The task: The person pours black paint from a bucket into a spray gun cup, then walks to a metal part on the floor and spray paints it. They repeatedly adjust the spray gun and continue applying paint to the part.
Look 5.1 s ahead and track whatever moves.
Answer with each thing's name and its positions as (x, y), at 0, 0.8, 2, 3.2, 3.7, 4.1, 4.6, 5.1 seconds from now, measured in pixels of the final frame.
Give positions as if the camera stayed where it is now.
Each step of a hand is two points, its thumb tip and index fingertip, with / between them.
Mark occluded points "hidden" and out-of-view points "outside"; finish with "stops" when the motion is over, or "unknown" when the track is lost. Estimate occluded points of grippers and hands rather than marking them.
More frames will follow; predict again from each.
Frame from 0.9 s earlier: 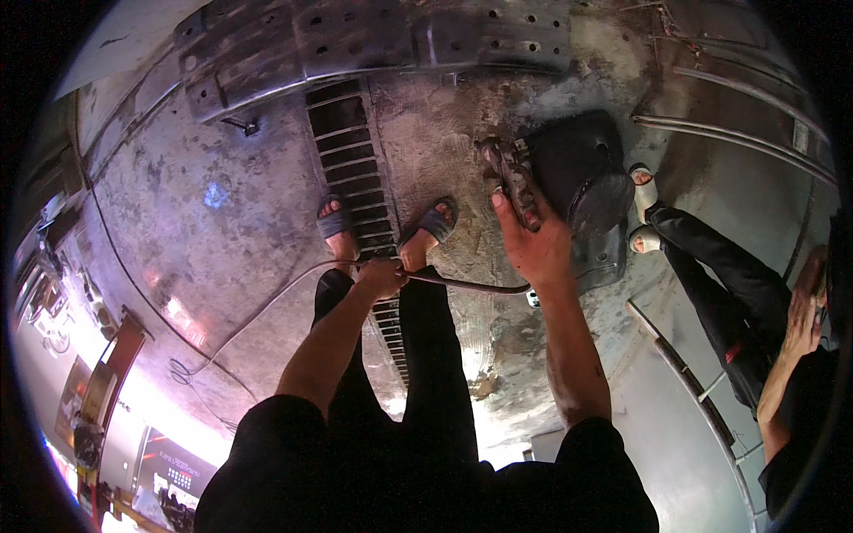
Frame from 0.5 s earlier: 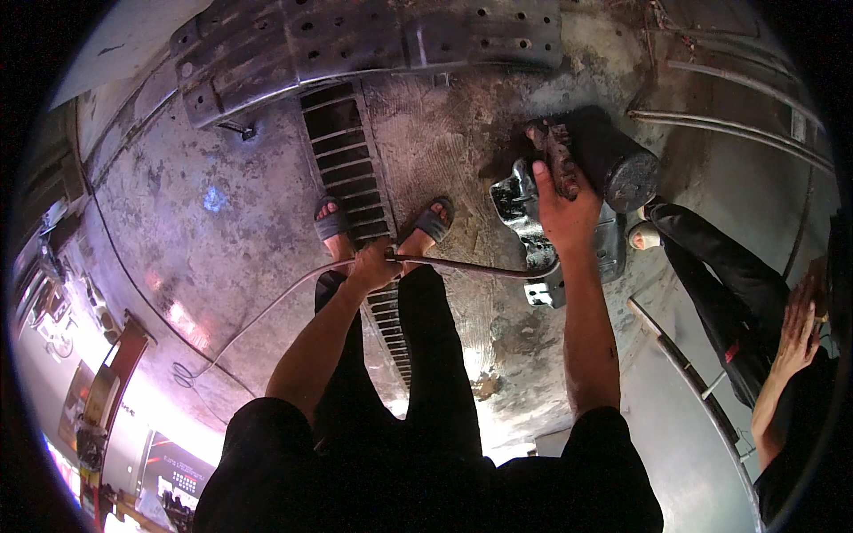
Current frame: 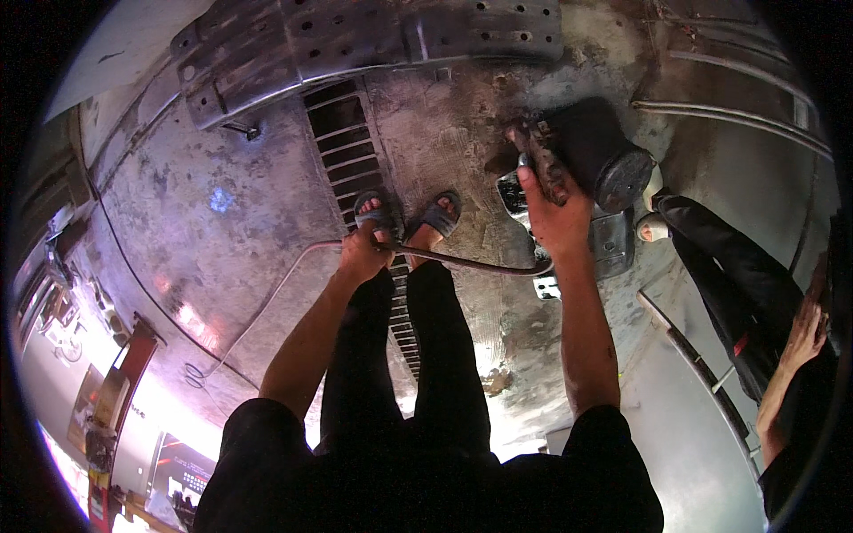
spray gun with black cup: (576, 157) (607, 143) (629, 137) (656, 136) (653, 126) (670, 118) (661, 118) (671, 99)
reddish air hose: (403, 249) (399, 214) (429, 193) (476, 164) (477, 161) (503, 159) (495, 160) (504, 148)
left hand: (388, 246)/(379, 227) (394, 211)/(382, 188) (419, 193)/(421, 162) (465, 164)/(466, 131) (466, 161)/(470, 129) (493, 160)/(492, 128) (486, 156)/(486, 126) (490, 148)/(491, 118)
right hand: (521, 172)/(539, 150) (556, 152)/(570, 150) (583, 150)/(591, 132) (617, 133)/(621, 133) (614, 128)/(620, 122) (635, 116)/(640, 115) (627, 121)/(631, 115) (635, 95)/(642, 100)

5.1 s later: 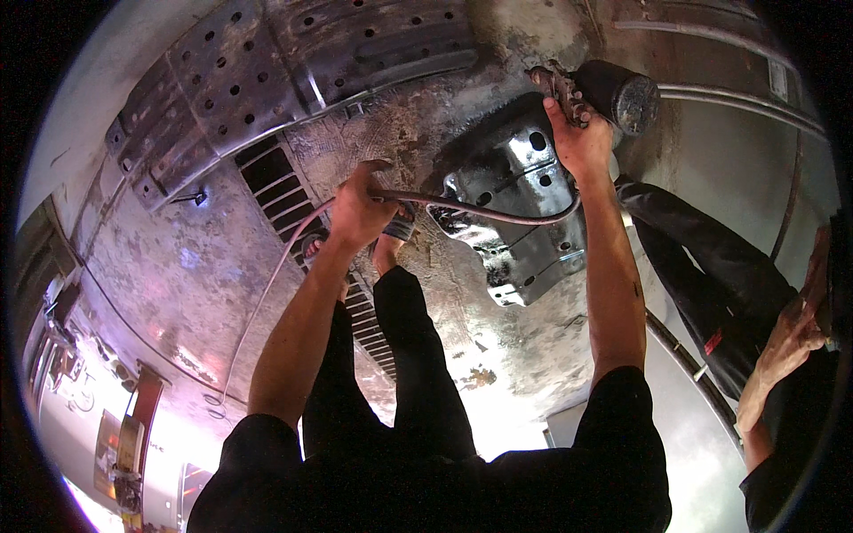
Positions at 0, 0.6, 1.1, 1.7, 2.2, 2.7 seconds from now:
spray gun with black cup: (596, 95) (588, 87) (561, 106) (553, 94) (534, 87) (521, 85)
reddish air hose: (403, 196) (407, 201) (435, 217) (416, 214) (402, 216) (393, 218)
left hand: (388, 199)/(384, 167) (401, 207)/(388, 175) (504, 77)/(496, 79) (492, 63)/(484, 68) (473, 62)/(465, 69) (456, 58)/(446, 71)
right hand: (546, 101)/(561, 102) (536, 101)/(551, 98) (509, 122)/(521, 100) (496, 107)/(507, 93) (475, 106)/(489, 90) (455, 104)/(472, 92)

